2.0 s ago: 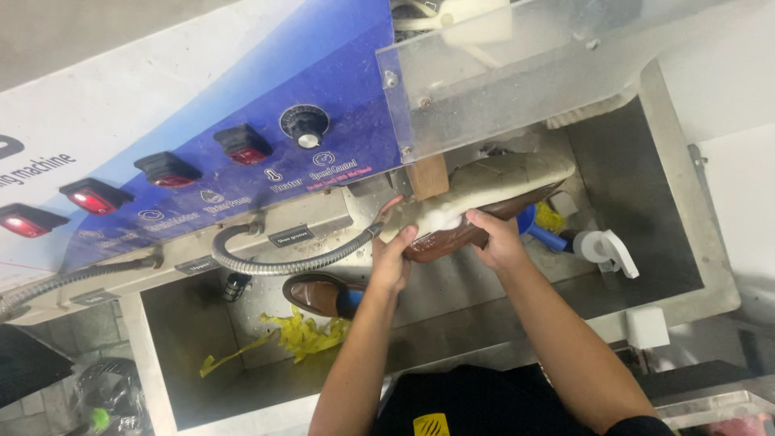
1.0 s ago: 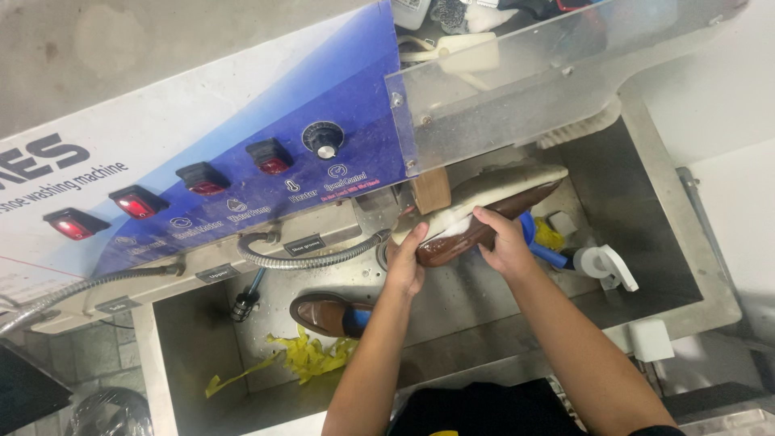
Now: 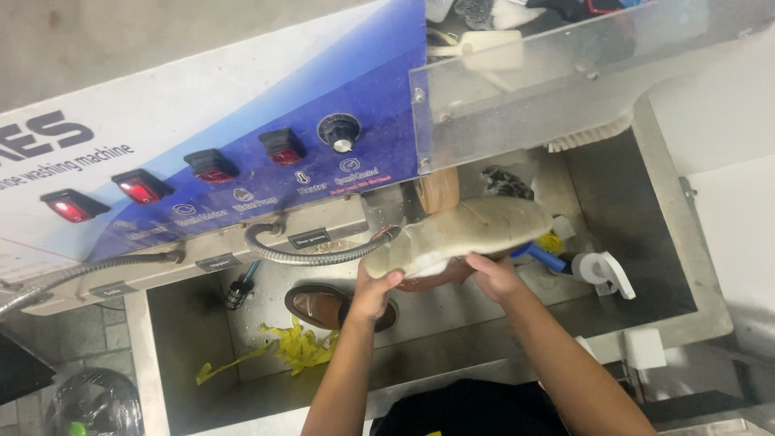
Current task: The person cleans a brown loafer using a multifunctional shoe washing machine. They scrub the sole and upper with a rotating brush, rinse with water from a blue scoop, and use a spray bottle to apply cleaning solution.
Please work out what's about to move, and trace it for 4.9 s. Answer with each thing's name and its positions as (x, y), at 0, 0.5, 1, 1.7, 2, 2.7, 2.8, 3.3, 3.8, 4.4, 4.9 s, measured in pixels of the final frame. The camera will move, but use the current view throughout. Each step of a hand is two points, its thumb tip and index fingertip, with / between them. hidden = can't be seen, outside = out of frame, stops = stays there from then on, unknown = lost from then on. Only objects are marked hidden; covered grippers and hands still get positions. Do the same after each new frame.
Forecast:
brown loafer with cream sole: (458, 241) (457, 226) (472, 205) (438, 231) (408, 231) (457, 210) (455, 212) (400, 241) (429, 240) (375, 254) (398, 236)
left hand: (401, 274)/(392, 231) (398, 246)/(382, 214) (412, 219)/(410, 212) (378, 237)/(364, 226) (353, 243)/(338, 231) (398, 234)/(384, 211) (394, 244)/(379, 220) (356, 276)/(336, 249) (379, 261)/(362, 242) (333, 283)/(318, 264) (356, 264)/(337, 239)
right hand: (471, 251)/(463, 224) (523, 213)/(514, 180) (529, 175)/(530, 154) (480, 191)/(477, 169) (455, 201)/(459, 177) (502, 185)/(503, 154) (492, 191)/(494, 157) (451, 221)/(444, 188) (484, 196)/(464, 177) (432, 217)/(422, 200) (458, 209)/(446, 188)

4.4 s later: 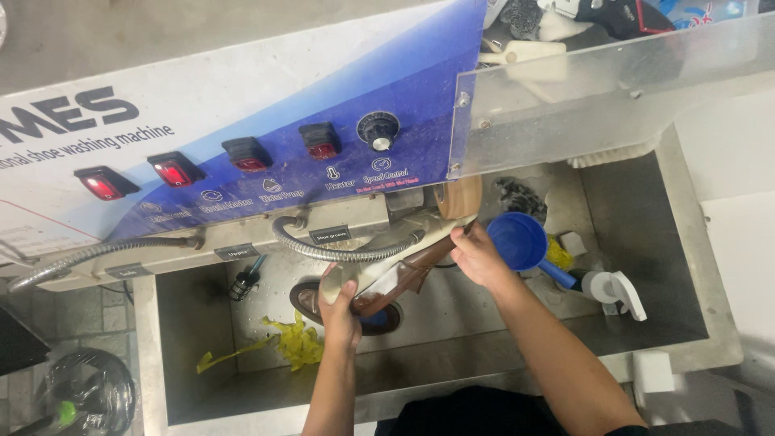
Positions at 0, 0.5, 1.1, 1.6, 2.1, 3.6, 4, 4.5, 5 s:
brown loafer with cream sole: (397, 257) (422, 241) (425, 254) (454, 286) (492, 287) (490, 244) (501, 253) (504, 262) (486, 243)
left hand: (353, 281)/(339, 261) (377, 265)/(360, 238) (386, 297)/(361, 260) (417, 327)/(412, 278) (473, 307)/(457, 268) (427, 196)/(450, 193) (436, 195)/(474, 194) (431, 201)/(466, 198) (419, 196)/(454, 187)
right hand: (458, 226)/(448, 209) (486, 222)/(475, 200) (481, 239)/(475, 207) (505, 268)/(492, 222) (500, 270)/(496, 249) (492, 252)/(529, 223) (505, 283)/(555, 257) (509, 300)/(562, 276) (482, 245)/(518, 222)

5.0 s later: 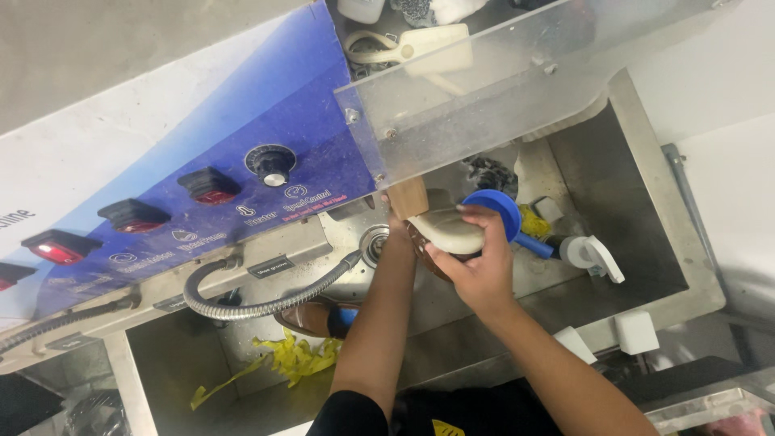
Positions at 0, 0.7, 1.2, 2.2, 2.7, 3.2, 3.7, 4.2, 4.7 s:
brown loafer with cream sole: (447, 236) (472, 278) (480, 281) (473, 282) (457, 274) (440, 250) (430, 228) (435, 232) (427, 216)
left hand: (379, 193)/(414, 178) (391, 211)/(428, 199) (394, 250)/(423, 226) (432, 260)/(417, 211) (395, 252)/(399, 224) (367, 223)/(385, 210) (361, 217)/(373, 207) (371, 261)/(373, 247) (359, 240)/(365, 233)
right hand: (431, 248)/(465, 218) (479, 333)/(528, 306) (525, 339)/(551, 273) (529, 333)/(501, 288) (538, 298)/(509, 259) (488, 275)/(477, 241) (472, 211)/(459, 207) (468, 234)/(457, 214) (439, 220)/(440, 202)

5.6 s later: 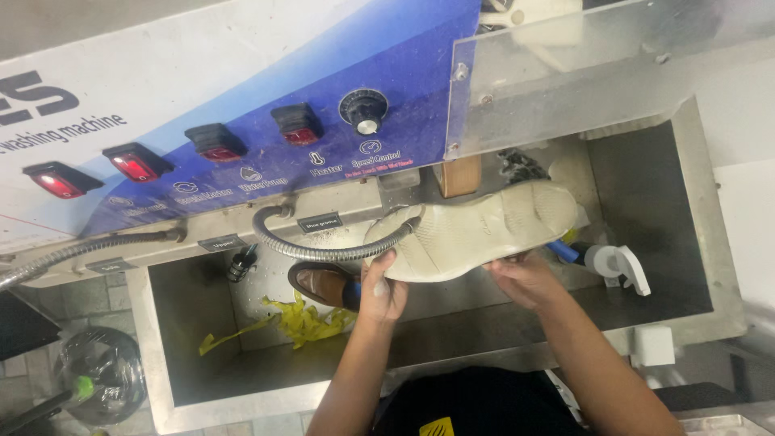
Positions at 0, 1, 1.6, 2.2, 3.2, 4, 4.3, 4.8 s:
brown loafer with cream sole: (470, 234) (446, 215) (438, 224) (447, 261) (467, 268) (474, 254) (459, 268) (484, 271)
left hand: (392, 258)/(387, 227) (366, 230)/(374, 221) (382, 244)/(381, 234) (472, 259)/(426, 232) (501, 273)/(430, 231) (510, 253)/(440, 219) (490, 294)/(426, 235) (503, 345)/(451, 257)
right hand: (491, 264)/(481, 229) (496, 209)/(505, 176) (504, 214)/(515, 166) (464, 200)/(444, 201) (475, 199)/(449, 205) (482, 189)/(459, 195) (474, 196)/(451, 201) (512, 207)/(485, 198)

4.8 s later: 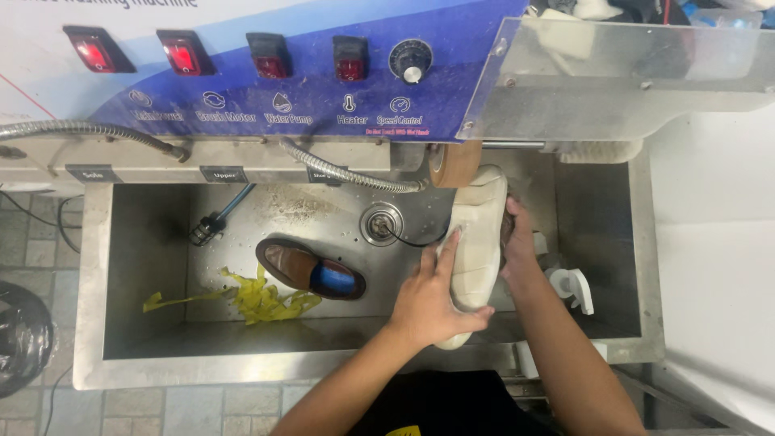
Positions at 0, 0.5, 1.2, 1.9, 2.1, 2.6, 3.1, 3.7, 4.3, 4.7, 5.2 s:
brown loafer with cream sole: (476, 251) (449, 268) (401, 217) (407, 216) (406, 215) (410, 209) (425, 219) (441, 252) (460, 256) (456, 244) (460, 232)
left hand: (487, 316)/(452, 228) (408, 342)/(426, 255) (343, 220)/(310, 196) (347, 206)/(320, 190) (345, 211)/(317, 190) (350, 216)/(323, 195) (360, 225)/(336, 198) (377, 284)/(361, 249) (477, 314)/(427, 245) (437, 305)/(422, 236) (431, 290)/(424, 225)
right hand: (509, 200)/(484, 190) (486, 243)/(481, 207) (444, 227)/(447, 194) (449, 215)/(447, 190) (449, 219)/(450, 187) (453, 213)/(455, 176) (471, 237)/(480, 187) (490, 262)/(501, 203) (485, 216)/(483, 191) (481, 220)/(484, 186) (482, 208)/(489, 171)

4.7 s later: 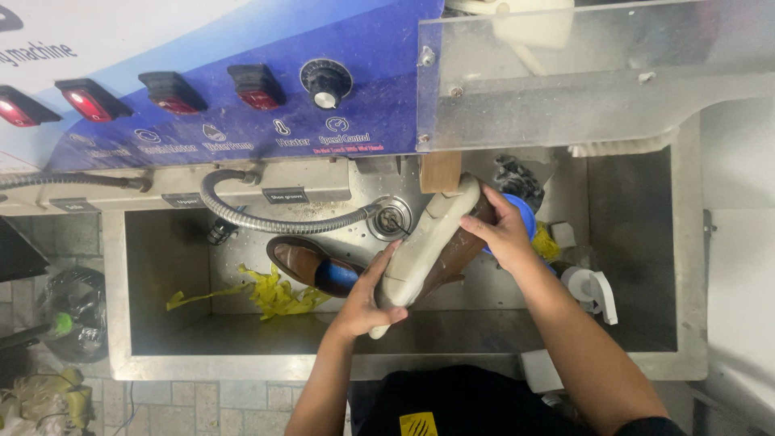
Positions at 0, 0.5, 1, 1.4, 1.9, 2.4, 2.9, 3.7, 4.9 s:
brown loafer with cream sole: (434, 251) (438, 238) (438, 230) (458, 232) (464, 213) (458, 217) (456, 215) (455, 212) (491, 266)
left hand: (407, 318)/(396, 242) (403, 302)/(401, 230) (401, 294)/(404, 224) (417, 292)/(419, 219) (413, 276)/(423, 202) (418, 278)/(420, 207) (416, 269)/(417, 201) (412, 270)/(418, 202) (442, 327)/(443, 258)
right hand: (463, 223)/(470, 183) (462, 211)/(473, 167) (459, 209)/(475, 162) (479, 247)/(499, 174) (475, 233)/(479, 198) (471, 216)/(471, 191) (469, 207)/(468, 187) (465, 213)/(470, 190) (505, 272)/(555, 201)

